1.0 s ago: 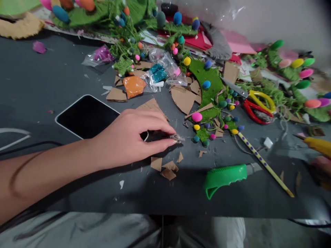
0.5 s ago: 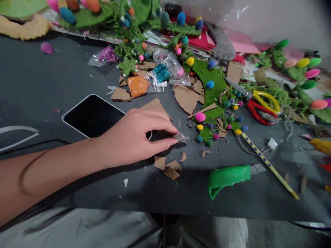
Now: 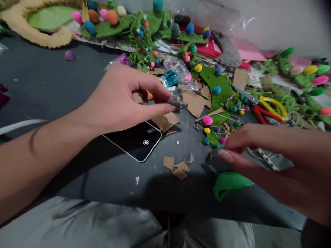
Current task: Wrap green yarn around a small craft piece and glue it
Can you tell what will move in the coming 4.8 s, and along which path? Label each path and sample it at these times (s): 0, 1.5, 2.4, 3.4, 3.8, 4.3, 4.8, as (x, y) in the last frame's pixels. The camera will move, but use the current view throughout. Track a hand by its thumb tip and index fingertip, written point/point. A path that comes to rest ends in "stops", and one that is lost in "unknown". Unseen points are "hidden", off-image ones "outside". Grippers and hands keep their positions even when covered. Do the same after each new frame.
small cardboard piece with gray yarn: (176, 103) (186, 124) (187, 124) (187, 126) stops
left hand: (172, 107)/(170, 101) (185, 129)/(187, 122) (183, 128)/(188, 121) (181, 128)/(189, 125) (179, 130)/(187, 126) (180, 130)/(187, 128) (181, 131)/(189, 124)
right hand: (227, 158)/(231, 156) (190, 135)/(192, 128) stops

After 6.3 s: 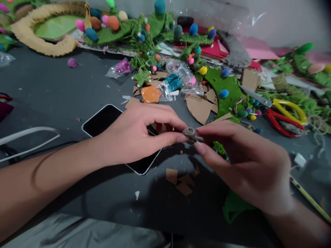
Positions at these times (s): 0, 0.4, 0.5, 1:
small cardboard piece with gray yarn: (191, 135) (192, 134) (193, 134) (193, 124)
left hand: (187, 139)/(189, 136) (184, 138)/(186, 135) (185, 138)/(186, 134) (186, 129)/(185, 124)
right hand: (197, 150)/(197, 133) (199, 146)/(199, 137) (199, 146)/(199, 134) (207, 135)/(205, 130)

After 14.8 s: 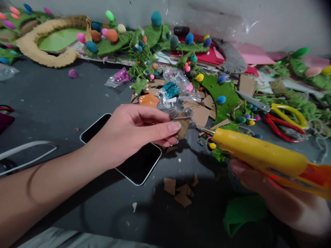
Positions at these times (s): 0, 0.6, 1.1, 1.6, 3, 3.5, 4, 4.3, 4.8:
yellow hot glue gun: (272, 160) (271, 155) (259, 151) (261, 150) (265, 156) (272, 157) (268, 157) stops
right hand: (231, 170)/(238, 175) (230, 161)/(235, 173) (231, 160)/(231, 159) (232, 161)/(235, 162) (232, 164)/(237, 169) (233, 165)/(238, 170) (233, 166)/(239, 172) (231, 165)/(237, 171) (231, 162)/(232, 170)

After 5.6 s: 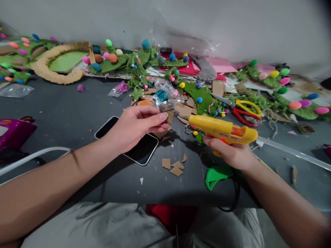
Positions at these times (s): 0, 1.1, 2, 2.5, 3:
small cardboard piece with gray yarn: (169, 114) (169, 123) (172, 118) stops
yellow hot glue gun: (222, 130) (228, 139) (232, 133) (230, 132) (226, 134)
left hand: (169, 116)/(165, 117) (171, 123)/(165, 131) (171, 118)/(168, 120) stops
right hand: (203, 139)/(207, 144) (207, 149)/(212, 156) (207, 143)/(213, 150) (206, 143)/(211, 149) (204, 145)/(207, 148)

